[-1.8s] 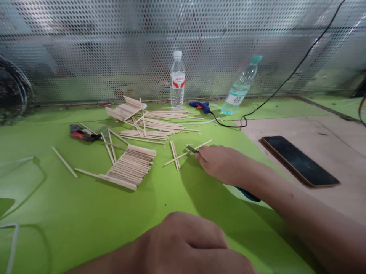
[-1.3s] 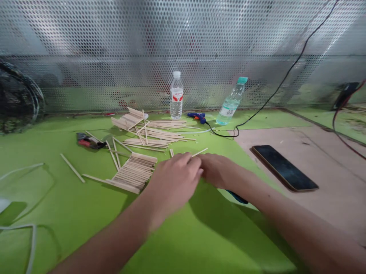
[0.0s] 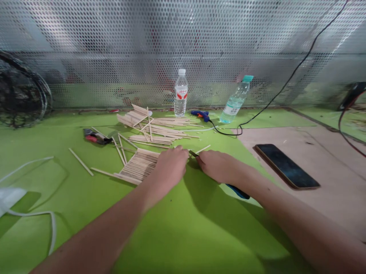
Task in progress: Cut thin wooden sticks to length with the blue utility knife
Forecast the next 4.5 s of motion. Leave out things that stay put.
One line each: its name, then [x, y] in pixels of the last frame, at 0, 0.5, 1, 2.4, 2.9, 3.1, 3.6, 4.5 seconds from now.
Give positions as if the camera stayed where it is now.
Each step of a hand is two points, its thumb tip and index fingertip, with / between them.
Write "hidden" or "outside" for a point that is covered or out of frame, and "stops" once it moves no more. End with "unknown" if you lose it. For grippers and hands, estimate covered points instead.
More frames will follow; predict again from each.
left hand: [184, 158]/[184, 162] [184, 159]/[184, 161] [185, 159]/[185, 160] [177, 162]/[183, 158] stops

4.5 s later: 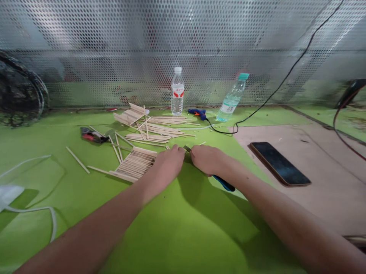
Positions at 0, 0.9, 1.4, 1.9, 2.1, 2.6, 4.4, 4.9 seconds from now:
left hand: [172, 160]/[179, 158] [177, 154]/[180, 158] [177, 156]/[179, 160] [179, 154]/[181, 156] [178, 154]/[180, 159] [179, 157]/[181, 161] stops

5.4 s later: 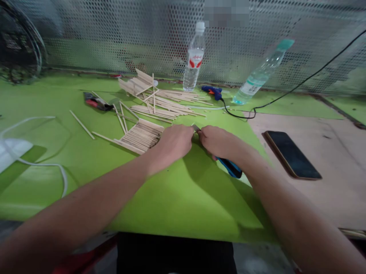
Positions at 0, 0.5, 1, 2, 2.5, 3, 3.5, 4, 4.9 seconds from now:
blue utility knife: [217, 153] [215, 155] [214, 150] [230, 164] [223, 159] [221, 159] [222, 160] [225, 146] [221, 146]
left hand: [185, 135]/[187, 140] [189, 137]/[187, 141] [188, 137]/[188, 142] [184, 138]/[189, 137] [189, 135]/[189, 134] [191, 134]/[189, 138] [192, 135]/[189, 139] [191, 140]/[193, 143] [136, 154]/[145, 146]
right hand: [202, 139]/[202, 144] [203, 138]/[203, 142] [204, 139]/[203, 142] [213, 145]/[214, 154] [205, 137]/[207, 150] [205, 138]/[205, 149] [205, 138]/[206, 150] [210, 131]/[216, 138] [206, 130]/[208, 135]

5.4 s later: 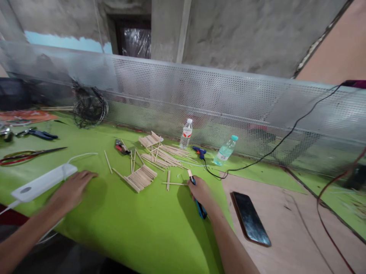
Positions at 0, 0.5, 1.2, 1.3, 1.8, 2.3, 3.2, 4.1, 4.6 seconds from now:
blue utility knife: [197, 197] [196, 197] [243, 204] [250, 212] [222, 190] [206, 192] [198, 196] [194, 207] [194, 208]
thin wooden stick: [174, 183] [174, 183] [186, 186] [187, 187] [185, 186] stops
right hand: [189, 180]/[190, 185] [188, 181]/[190, 186] [232, 180]/[232, 184] [241, 187]/[241, 190] [217, 175]/[217, 178] [200, 178]/[201, 180] [194, 183]/[192, 177] [188, 188]/[186, 184] [187, 189]/[186, 185]

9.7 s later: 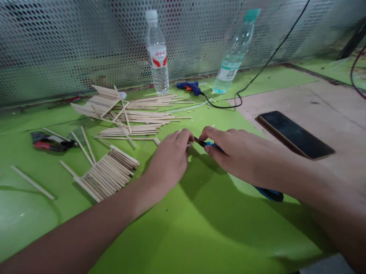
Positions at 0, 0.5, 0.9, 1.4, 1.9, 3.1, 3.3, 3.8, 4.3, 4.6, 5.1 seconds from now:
blue utility knife: [236, 169] [230, 167] [229, 165] [227, 166] [228, 167] [230, 167] [231, 167] stops
left hand: [185, 145]/[191, 147] [186, 143]/[190, 146] [185, 148]/[190, 148] [183, 148]/[189, 150] [182, 151]/[189, 151] [183, 149]/[192, 150] [183, 149]/[192, 150] [185, 149]/[193, 150] [184, 149]/[193, 149] [185, 149]/[193, 146] [186, 149]/[195, 140]

